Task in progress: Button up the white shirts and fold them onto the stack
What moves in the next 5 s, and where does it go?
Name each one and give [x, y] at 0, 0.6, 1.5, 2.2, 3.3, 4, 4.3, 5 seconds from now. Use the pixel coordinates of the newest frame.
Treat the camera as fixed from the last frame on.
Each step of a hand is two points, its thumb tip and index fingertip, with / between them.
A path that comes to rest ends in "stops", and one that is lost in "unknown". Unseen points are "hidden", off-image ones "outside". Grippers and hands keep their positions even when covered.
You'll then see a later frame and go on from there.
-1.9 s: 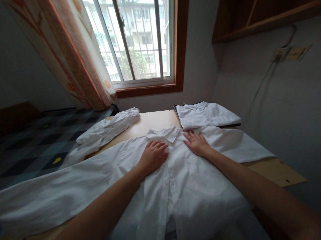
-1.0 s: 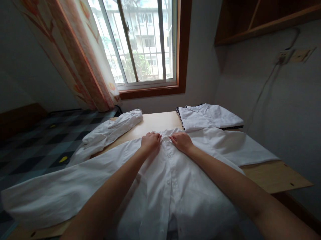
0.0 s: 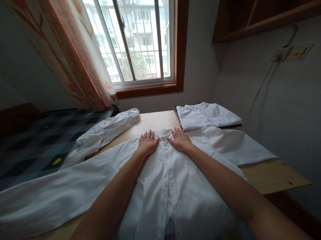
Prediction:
left hand: [159, 138]/[154, 132] [159, 139]/[153, 133] [156, 138]/[151, 130] [149, 155]/[144, 146] [160, 195]/[167, 173] [156, 177]/[162, 177] [177, 160]/[179, 161] [186, 190]/[190, 168]

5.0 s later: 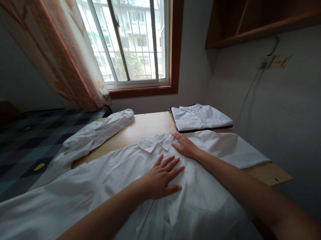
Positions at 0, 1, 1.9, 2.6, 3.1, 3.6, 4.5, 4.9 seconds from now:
left hand: [181, 192]/[186, 169] [181, 192]/[185, 169] [155, 149]/[157, 144] [157, 146]/[157, 145] [157, 148]/[162, 144] [155, 147]/[158, 145] [158, 146]/[158, 146] [158, 146]/[157, 146]
right hand: [173, 144]/[171, 134] [175, 152]/[171, 144] [164, 145]/[159, 143] [162, 145]/[164, 146] [164, 144]/[164, 145] [164, 144]/[163, 145] [163, 143]/[162, 145] [161, 145]/[161, 148]

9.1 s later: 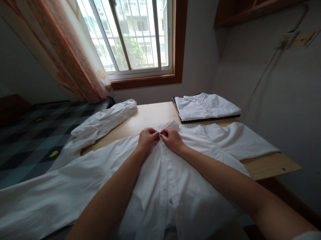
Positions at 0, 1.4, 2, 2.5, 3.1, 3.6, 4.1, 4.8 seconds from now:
left hand: [158, 134]/[159, 136] [162, 134]/[161, 133] [161, 133]/[160, 131] [161, 134]/[160, 131] [160, 134]/[159, 128] [157, 132]/[160, 129] [157, 139]/[155, 138] [156, 127]/[154, 134]

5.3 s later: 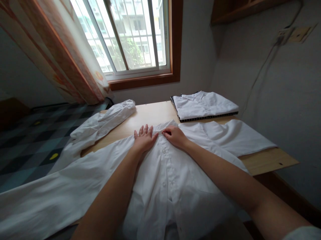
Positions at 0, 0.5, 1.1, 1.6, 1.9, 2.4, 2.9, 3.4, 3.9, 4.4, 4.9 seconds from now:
left hand: [158, 133]/[152, 127] [162, 137]/[160, 129] [162, 137]/[160, 130] [161, 139]/[159, 130] [161, 139]/[159, 130] [160, 135]/[158, 128] [158, 133]/[160, 134] [157, 132]/[160, 130] [162, 136]/[161, 127] [132, 138]/[132, 135] [133, 135]/[132, 135]
right hand: [164, 133]/[161, 134] [166, 131]/[165, 125] [164, 136]/[163, 132] [167, 131]/[167, 132] [164, 130]/[168, 138] [166, 136]/[161, 135] [165, 135]/[162, 134] [166, 135]/[162, 134] [173, 127]/[168, 127] [197, 125]/[199, 122] [203, 116]/[201, 114]

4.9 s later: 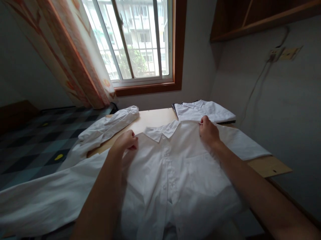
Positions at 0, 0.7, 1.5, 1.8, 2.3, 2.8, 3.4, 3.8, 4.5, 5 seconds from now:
white long-sleeved button-up shirt: [167, 181] [165, 153] [166, 160] stops
left hand: [137, 139]/[136, 139] [137, 123]/[134, 119] [160, 135]/[162, 136] [161, 136]/[163, 136] [161, 136]/[162, 136] [162, 136]/[161, 136] [162, 133]/[162, 137] stops
right hand: [203, 123]/[201, 121] [190, 114]/[188, 110] [168, 135]/[166, 136] [168, 136]/[167, 137] [165, 138]/[167, 137] [168, 136]/[168, 137] [165, 134]/[166, 135] stops

